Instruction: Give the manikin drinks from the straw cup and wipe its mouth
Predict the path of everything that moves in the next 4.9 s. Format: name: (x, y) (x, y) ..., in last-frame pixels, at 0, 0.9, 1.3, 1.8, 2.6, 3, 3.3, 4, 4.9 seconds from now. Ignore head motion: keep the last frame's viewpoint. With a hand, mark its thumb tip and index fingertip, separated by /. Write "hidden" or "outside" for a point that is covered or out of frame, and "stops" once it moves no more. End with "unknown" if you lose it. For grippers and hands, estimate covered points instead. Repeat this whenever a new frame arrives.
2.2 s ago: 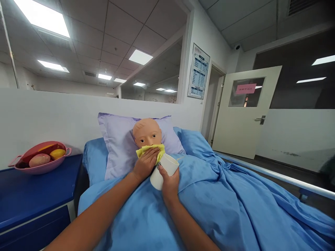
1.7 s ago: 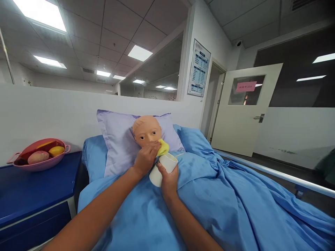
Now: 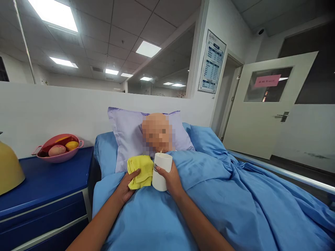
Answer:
yellow cloth: (141, 172) (141, 172) (141, 172) (141, 172) (140, 172) (141, 169) (146, 139) (162, 151) (165, 154)
white cup with straw: (162, 172) (163, 170) (164, 168) (164, 167) (164, 167) (164, 170) (168, 170) (172, 169) (173, 168)
left hand: (141, 170)/(145, 166) (141, 170)/(144, 166) (141, 171)/(144, 166) (141, 171)/(144, 166) (141, 171)/(144, 167) (144, 168)/(144, 163) (149, 144)/(147, 139) (163, 160)/(168, 156) (161, 155)/(168, 152)
right hand: (156, 167)/(161, 160) (161, 161)/(163, 158) (162, 160)/(163, 158) (164, 158)/(163, 156) (163, 158)/(163, 156) (160, 164)/(165, 158) (163, 164)/(171, 159) (171, 161)/(175, 157) (174, 159)/(176, 154)

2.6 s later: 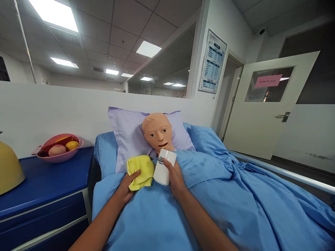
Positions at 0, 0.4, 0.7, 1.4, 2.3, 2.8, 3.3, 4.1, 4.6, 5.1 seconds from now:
yellow cloth: (141, 172) (142, 169) (146, 139) (163, 151) (165, 153) (162, 153) (163, 150) (141, 159) (142, 166) (142, 167)
white cup with straw: (164, 167) (165, 170) (169, 170) (173, 169) (173, 168) (174, 167) (173, 167) (164, 172) stops
left hand: (142, 171)/(145, 167) (144, 168)/(144, 163) (150, 143)/(147, 139) (163, 160)/(169, 156) (162, 155)/(169, 151) (164, 160)/(169, 156) (164, 156)/(170, 152) (139, 158)/(143, 156) (139, 163)/(146, 161) (140, 164)/(147, 162)
right hand: (164, 158)/(164, 156) (160, 164)/(166, 158) (164, 164)/(172, 159) (172, 160)/(175, 157) (175, 159)/(177, 154) (175, 159)/(176, 154) (174, 158)/(176, 155) (159, 166)/(165, 159) stops

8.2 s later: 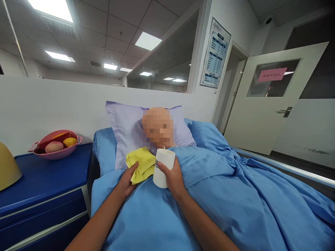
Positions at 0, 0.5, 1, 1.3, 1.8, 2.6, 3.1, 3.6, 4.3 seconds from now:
yellow cloth: (141, 165) (141, 164) (166, 141) (167, 142) (170, 141) (166, 143) (125, 156) (47, 173) (43, 175)
white cup with straw: (164, 168) (164, 169) (175, 164) (176, 164) (174, 165) (174, 165) (171, 168) (122, 156) (67, 159)
left hand: (140, 163)/(146, 160) (141, 161)/(146, 159) (163, 144)/(163, 137) (168, 153)/(173, 146) (170, 150)/(174, 146) (169, 155)/(174, 152) (120, 151)/(124, 149) (43, 165)/(50, 166) (33, 171)/(39, 165)
right hand: (158, 161)/(164, 156) (159, 163)/(165, 156) (173, 155)/(179, 153) (174, 155)/(180, 152) (173, 155)/(179, 153) (171, 156)/(177, 153) (166, 161)/(174, 157) (114, 155)/(128, 148) (58, 159)/(76, 152)

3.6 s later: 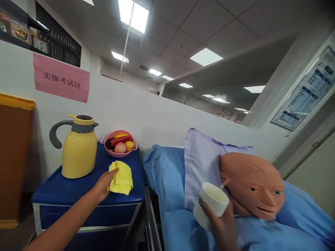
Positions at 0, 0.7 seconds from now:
yellow cloth: (121, 178) (110, 172)
white cup with straw: (210, 205) (132, 166)
left hand: (121, 169)/(123, 170) (105, 166)/(107, 160)
right hand: (203, 200)/(212, 192) (126, 164)/(138, 160)

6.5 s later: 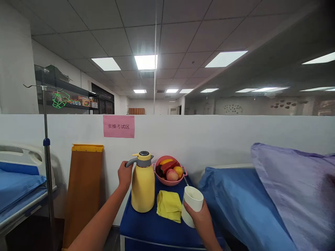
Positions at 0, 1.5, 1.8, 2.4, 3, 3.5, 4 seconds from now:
white cup with straw: (192, 206) outside outside outside outside hidden hidden
yellow thermos jug: (143, 183) outside outside outside outside outside hidden
left hand: (131, 162)/(131, 165) (206, 202)/(160, 179) (211, 209)/(168, 184) (211, 213)/(193, 207) (221, 203)/(209, 202) (223, 214)/(212, 217) (211, 217)/(209, 222)
right hand: (185, 200)/(193, 195) outside outside outside outside unknown

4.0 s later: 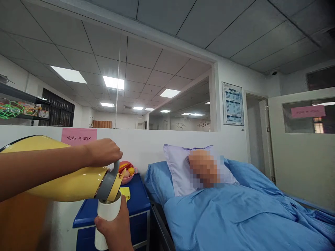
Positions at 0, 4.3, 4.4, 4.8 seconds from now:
white cup with straw: (108, 219) hidden (144, 198) (147, 201)
yellow thermos jug: (63, 176) (100, 179) stops
left hand: (114, 155)/(115, 159) (118, 200)/(123, 195) (121, 198)/(124, 196) (124, 190)/(129, 189)

